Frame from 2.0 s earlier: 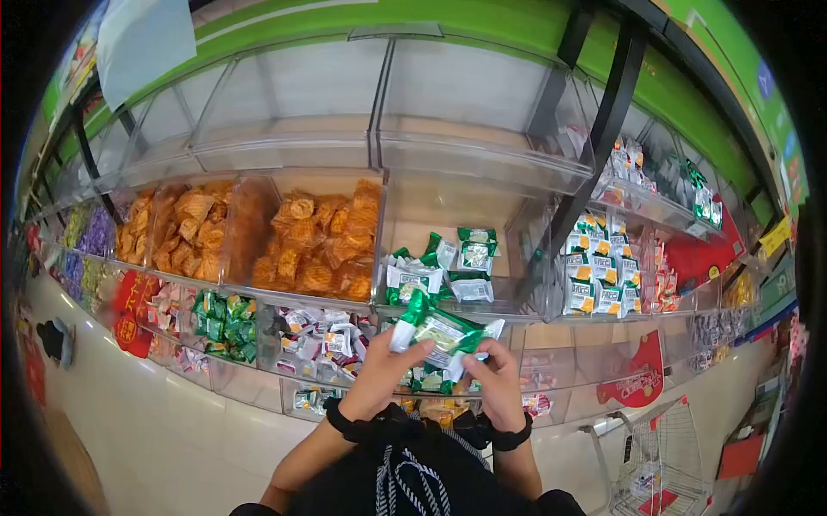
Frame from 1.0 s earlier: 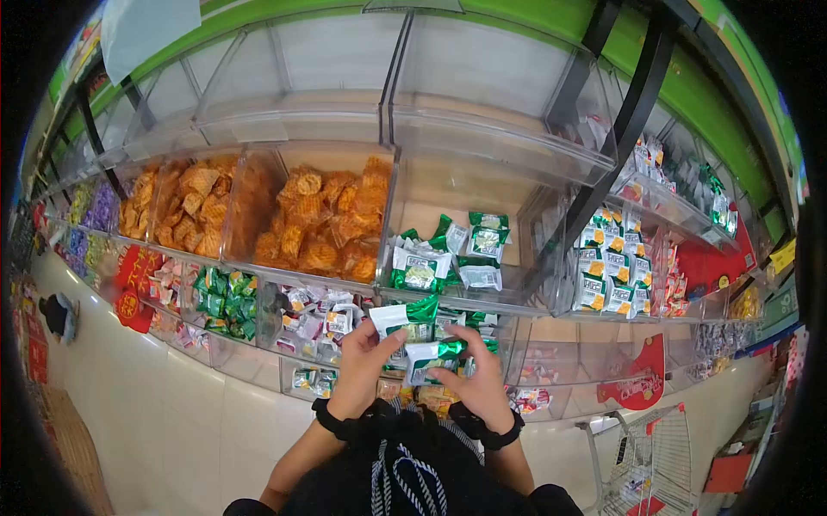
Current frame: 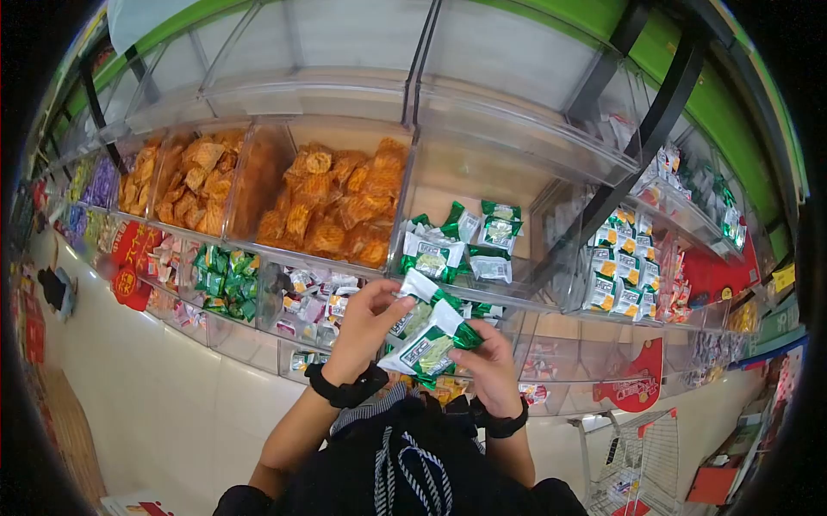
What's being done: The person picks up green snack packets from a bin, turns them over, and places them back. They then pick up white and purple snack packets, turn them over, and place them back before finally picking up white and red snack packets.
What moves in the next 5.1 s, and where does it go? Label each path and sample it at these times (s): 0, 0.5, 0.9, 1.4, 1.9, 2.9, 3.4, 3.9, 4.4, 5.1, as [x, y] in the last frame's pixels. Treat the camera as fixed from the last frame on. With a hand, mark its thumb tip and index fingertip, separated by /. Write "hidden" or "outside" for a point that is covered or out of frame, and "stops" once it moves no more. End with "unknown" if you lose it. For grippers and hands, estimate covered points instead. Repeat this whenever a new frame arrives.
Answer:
green and white snack packet: [424, 297] [397, 324] [366, 305] hidden hidden hidden hidden hidden hidden hidden
green and white snack packet: [433, 343] [425, 321] [399, 320] [339, 291] [359, 298] [364, 335] [348, 335] [353, 334] stops
green and white snack packet: [432, 255] [432, 255] [432, 255] [430, 257] [432, 252] [411, 307] [413, 325] [432, 341] [423, 331] [417, 355]
green and white snack packet: hidden hidden hidden hidden [412, 225] [412, 345] [366, 320] [391, 314] stops
left hand: [410, 302]/[408, 292] [420, 351]/[410, 298] [359, 330]/[344, 282] [322, 302]/[322, 285] [347, 308]/[350, 294] [393, 348]/[379, 319] [382, 339]/[372, 318] [389, 341]/[366, 314] [387, 334]/[366, 313] [382, 341]/[380, 319]
right hand: [451, 356]/[456, 324] [435, 350]/[450, 329] [406, 328]/[414, 298] [428, 255]/[443, 235] [444, 265]/[449, 235] [424, 320]/[424, 296] [421, 359]/[426, 342] [433, 353]/[463, 328] [433, 347]/[453, 318] [431, 358]/[454, 349]

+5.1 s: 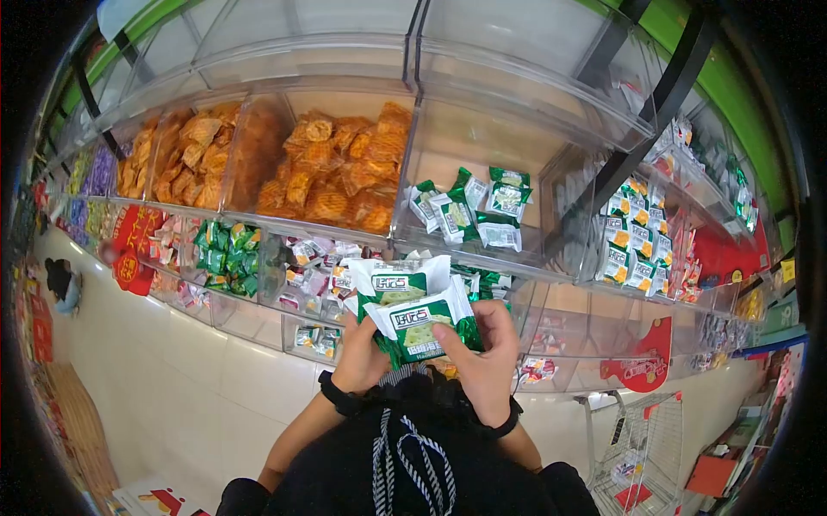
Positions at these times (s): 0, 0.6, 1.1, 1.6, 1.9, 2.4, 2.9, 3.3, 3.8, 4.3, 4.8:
green and white snack packet: [423, 325] [436, 338] [422, 336] [447, 333] [431, 318] [412, 341] [428, 340] [447, 357] [431, 273] [424, 291] [416, 301]
green and white snack packet: [398, 281] [387, 291] [377, 283] [381, 282] [409, 285] [395, 325] hidden hidden hidden hidden hidden
left hand: [385, 311]/[384, 287] [377, 317]/[380, 295] [363, 309]/[397, 295] [365, 311]/[388, 295] [402, 323]/[376, 291] [397, 344]/[381, 310] [425, 348]/[407, 309] [446, 374]/[430, 332] [428, 279]/[404, 260] [422, 301]/[406, 280] [412, 316]/[392, 292]
right hand: [438, 328]/[462, 318] [451, 340]/[477, 319] [432, 340]/[462, 316] [470, 329]/[497, 302] [455, 314]/[468, 297] [419, 336]/[429, 312] [432, 360]/[445, 314] [452, 380]/[454, 328] [429, 282]/[441, 269] [423, 297]/[438, 279] [411, 317]/[432, 300]

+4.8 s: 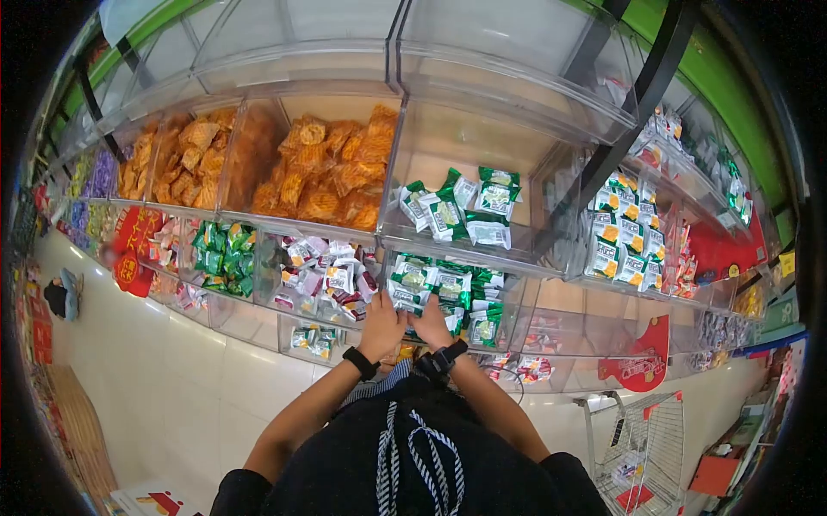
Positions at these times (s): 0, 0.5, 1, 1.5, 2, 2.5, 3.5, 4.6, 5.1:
green and white snack packet: [488, 231] [488, 231] [488, 231] [488, 231] [488, 231] [488, 231] [491, 235] [432, 269] [382, 268]
green and white snack packet: [495, 199] [495, 199] [495, 199] [495, 199] [495, 199] [495, 199] [496, 216] [473, 290] [461, 297]
green and white snack packet: [499, 177] [499, 177] [499, 177] [499, 177] [499, 177] [499, 177] hidden [449, 288] [426, 277]
left hand: [403, 314]/[383, 290] [402, 328]/[397, 300] [408, 328]/[419, 301] [402, 331]/[415, 308] [405, 334]/[414, 309] [408, 331]/[420, 309] [410, 332]/[421, 308] [441, 314]/[437, 269] [412, 299]/[396, 268]
right hand: [402, 315]/[423, 299] [409, 330]/[431, 308] [461, 303]/[466, 295] [463, 251]/[475, 239] [446, 286]/[462, 278] [473, 206]/[481, 191] [500, 227]/[488, 217] [486, 299]/[487, 261] [477, 304]/[469, 289]

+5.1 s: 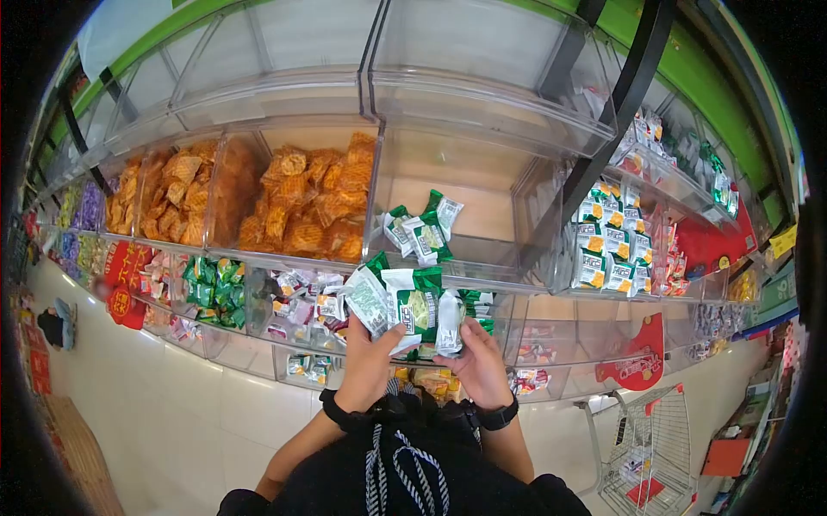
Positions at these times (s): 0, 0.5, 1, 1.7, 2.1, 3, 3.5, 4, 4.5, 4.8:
green and white snack packet: [370, 298] [362, 299] [367, 299] [355, 309] [364, 314] [381, 322] [346, 345] [323, 334] [349, 338] [374, 347]
green and white snack packet: [450, 322] [452, 327] [440, 337] [441, 360] [444, 362] [412, 362] [414, 343] hidden hidden hidden
green and white snack packet: [413, 304] [407, 307] [418, 311] [418, 321] [421, 321] [406, 338] hidden hidden hidden hidden
left hand: [401, 329]/[383, 299] [398, 332]/[378, 298] [398, 339]/[379, 300] [394, 361]/[368, 305] unknown
right hand: [465, 329]/[456, 313] [463, 336]/[473, 311] [446, 346]/[470, 310] [447, 372]/[479, 320] [455, 373]/[486, 323] [422, 375]/[440, 328] [414, 356]/[425, 333] [412, 268]/[417, 263] [397, 311]/[391, 312] [386, 360]/[384, 336]

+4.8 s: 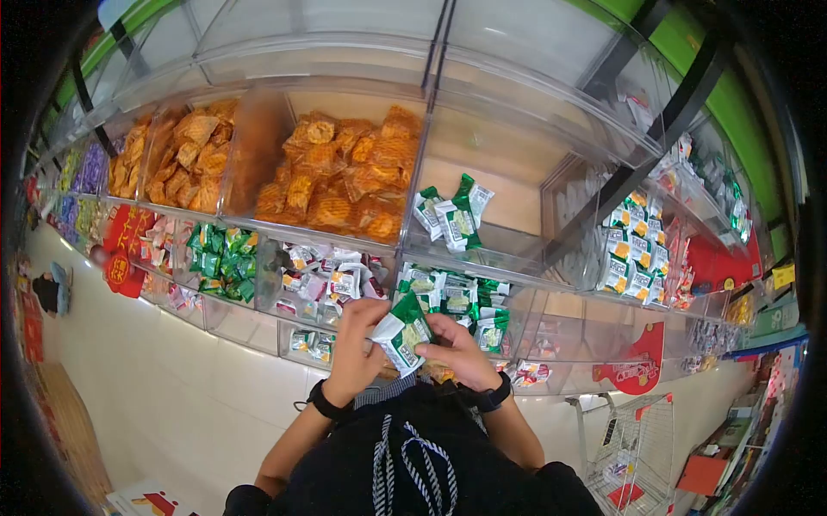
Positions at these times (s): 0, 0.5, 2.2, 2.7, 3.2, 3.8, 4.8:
green and white snack packet: [403, 334] [421, 341] hidden hidden hidden hidden hidden
green and white snack packet: [456, 223] [456, 223] [456, 223] [482, 245] [523, 284] [574, 311] [512, 307]
green and white snack packet: [474, 197] [474, 197] hidden hidden [485, 299] [501, 325] [427, 287]
left hand: [379, 334]/[385, 304] [403, 359]/[395, 335] [348, 306]/[350, 299] unknown
right hand: [417, 349]/[414, 323] [417, 369]/[418, 338] [462, 224]/[462, 182] unknown

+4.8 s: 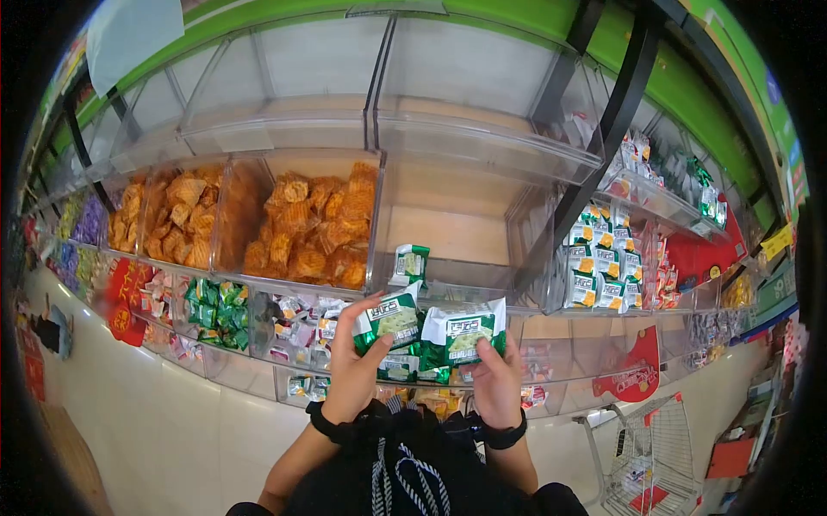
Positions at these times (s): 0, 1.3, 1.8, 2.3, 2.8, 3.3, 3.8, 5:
green and white snack packet: [465, 333] [435, 370] [392, 368] [392, 381] [403, 358] [412, 372] hidden hidden
green and white snack packet: [386, 322] [386, 336] [389, 347] [390, 367] [398, 348] [410, 363] hidden hidden
left hand: [392, 343]/[378, 304] [370, 369]/[356, 332] [399, 375]/[361, 327] [396, 375]/[368, 343] [397, 363]/[384, 340] [414, 376]/[401, 358] [374, 374]/[376, 370] [342, 368]/[348, 364]
right hand: [484, 341]/[485, 323] [458, 380]/[479, 355] [411, 382]/[436, 349] [391, 396]/[404, 364] [404, 372]/[431, 347] [407, 396]/[434, 356] [466, 323]/[486, 310] [420, 251]/[412, 226]

